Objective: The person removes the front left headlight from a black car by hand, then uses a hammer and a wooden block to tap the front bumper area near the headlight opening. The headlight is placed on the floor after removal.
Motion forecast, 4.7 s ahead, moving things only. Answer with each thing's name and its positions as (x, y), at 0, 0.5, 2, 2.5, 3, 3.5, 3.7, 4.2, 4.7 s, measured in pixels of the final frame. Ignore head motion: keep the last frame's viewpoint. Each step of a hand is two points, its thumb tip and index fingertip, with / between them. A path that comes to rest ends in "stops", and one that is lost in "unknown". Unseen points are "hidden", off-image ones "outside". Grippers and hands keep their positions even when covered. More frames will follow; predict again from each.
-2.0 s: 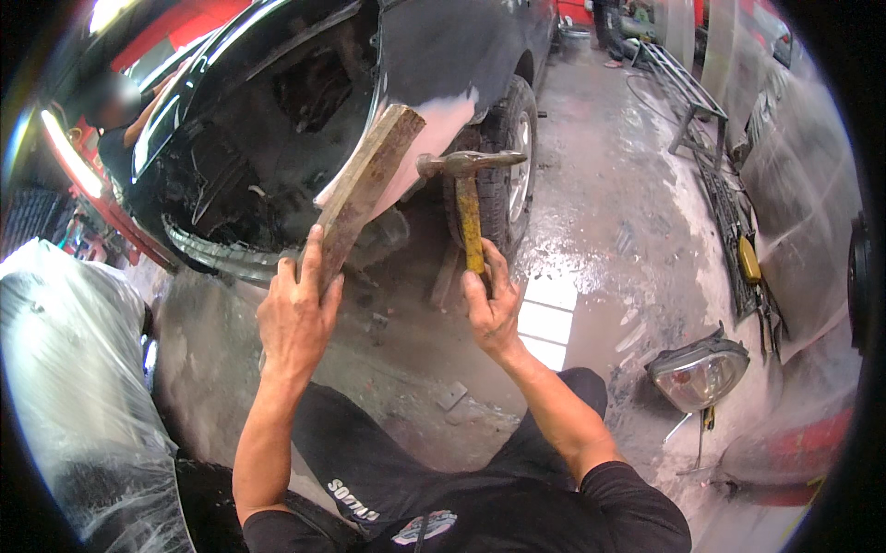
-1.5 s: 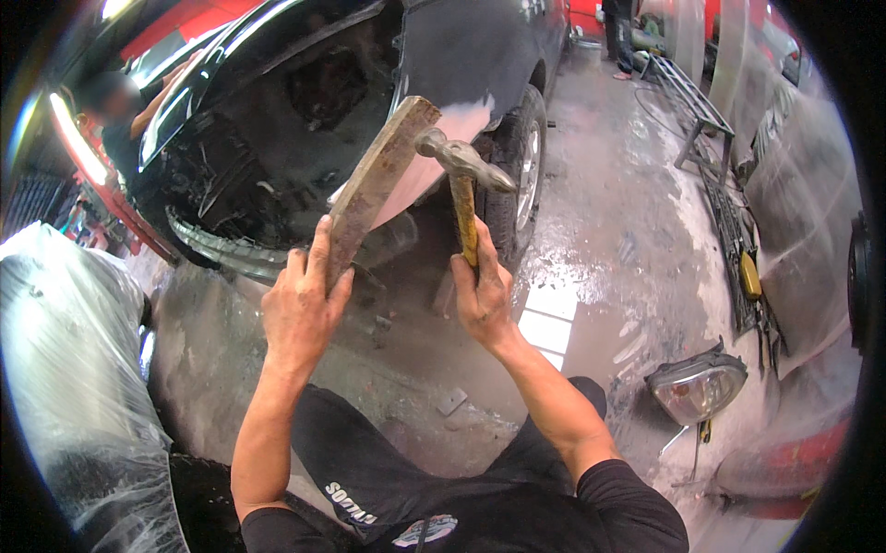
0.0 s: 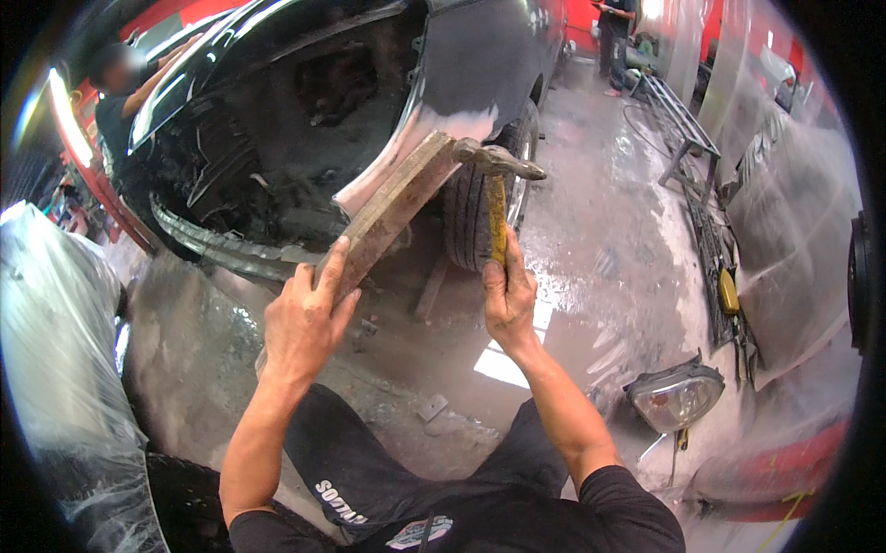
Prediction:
yellow-handled hammer: (496, 207) (482, 213) (459, 222) (495, 239) (518, 228) (478, 205) (511, 211) (484, 246) (470, 258)
long wooden block: (388, 214) (378, 195) (379, 201) (380, 204) (381, 188) (392, 185) (393, 200) (369, 214) (348, 213)
left hand: (348, 296)/(339, 233) (341, 283)/(328, 219) (343, 298)/(329, 234) (351, 299)/(329, 238) (358, 275)/(334, 216) (367, 274)/(342, 213) (365, 293)/(343, 230) (333, 306)/(314, 244) (306, 296)/(294, 230)
right hand: (487, 261)/(503, 220) (471, 270)/(487, 230) (463, 273)/(468, 266) (481, 283)/(483, 264) (501, 277)/(500, 256) (478, 240)/(483, 225) (491, 255)/(496, 236) (470, 294)/(475, 268) (465, 300)/(471, 267)

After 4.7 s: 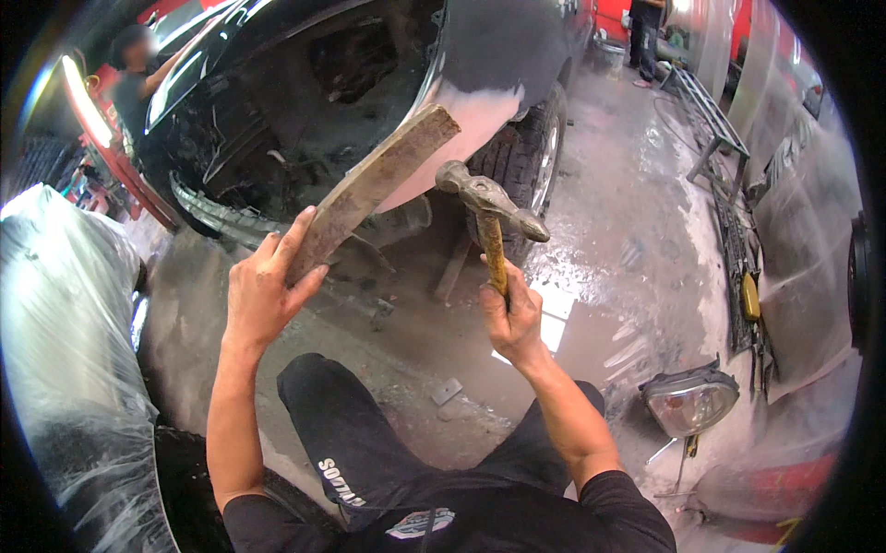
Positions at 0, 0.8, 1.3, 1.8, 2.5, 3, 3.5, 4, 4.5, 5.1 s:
yellow-handled hammer: (490, 241) (378, 254) (394, 281) (389, 273) (381, 231) (474, 201) (582, 268) (562, 300) (616, 323) (573, 331)
long wooden block: (364, 189) (375, 180) (388, 215) (356, 188) (366, 177) (376, 215) (525, 276) (506, 347) (565, 372) (526, 386)
left hand: (317, 273)/(307, 206) (308, 261)/(307, 196) (321, 285)/(318, 223) (301, 267)/(297, 201) (296, 266)/(293, 205) (328, 291)/(321, 223) (495, 363)/(478, 308) (366, 169)/(359, 177) (435, 107)/(403, 128) (405, 211)/(420, 148)
right hand: (482, 285)/(490, 251) (465, 298)/(423, 254) (477, 313)/(441, 270) (471, 308)/(434, 266) (469, 280)/(430, 225) (492, 262)/(505, 202) (523, 302)/(537, 261) (523, 334)/(541, 302) (584, 348)/(589, 324) (547, 355)/(551, 338)

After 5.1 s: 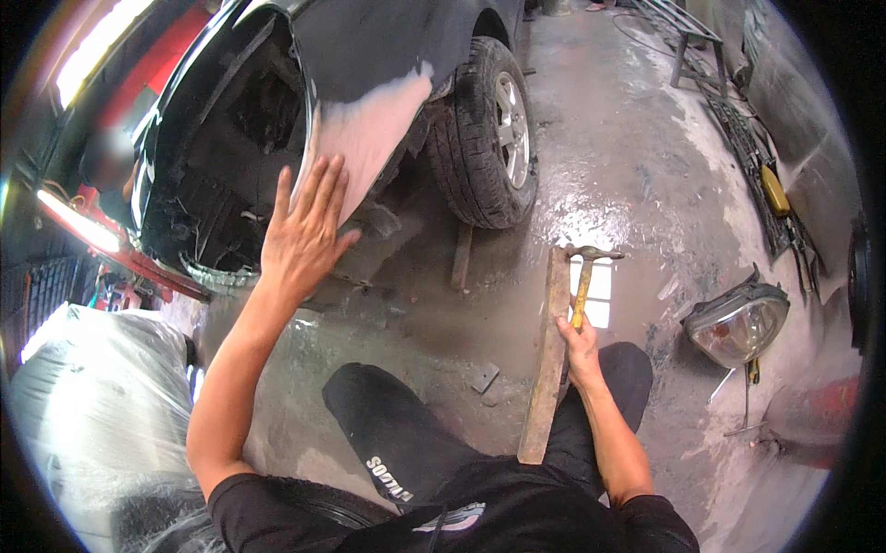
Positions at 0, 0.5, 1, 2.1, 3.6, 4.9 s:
yellow-handled hammer: (583, 286) (575, 306) (567, 304) (469, 144) (702, 318) hidden
long wooden block: (548, 357) (547, 370) (545, 364) (373, 175) (677, 358) (652, 443)
left hand: (356, 229)/(343, 168) (379, 133)/(354, 78) (367, 71)/(333, 25) (405, 291)/(372, 261) (338, 259)/(310, 231) (344, 287)/(332, 268)
right hand: (559, 320)/(564, 299) (556, 333)/(555, 322) (551, 331)/(548, 321) (442, 197)/(453, 153) (678, 336)/(689, 329) (667, 366)/(671, 370)

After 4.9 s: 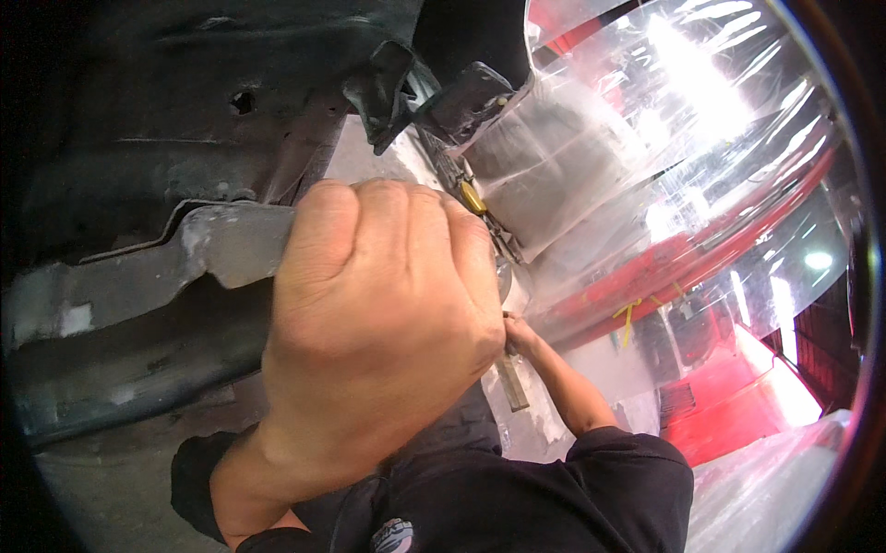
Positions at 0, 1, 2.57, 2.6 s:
yellow-handled hammer: hidden (448, 346) (616, 64) (621, 65)
long wooden block: (507, 371) (463, 418) hidden hidden
left hand: (425, 261)/(418, 216) (366, 208)/(361, 163) (443, 202)/(512, 120) (443, 202)/(510, 121)
right hand: (486, 317)/(484, 321) (448, 366)/(450, 355) (627, 109)/(627, 60) (630, 109)/(632, 60)

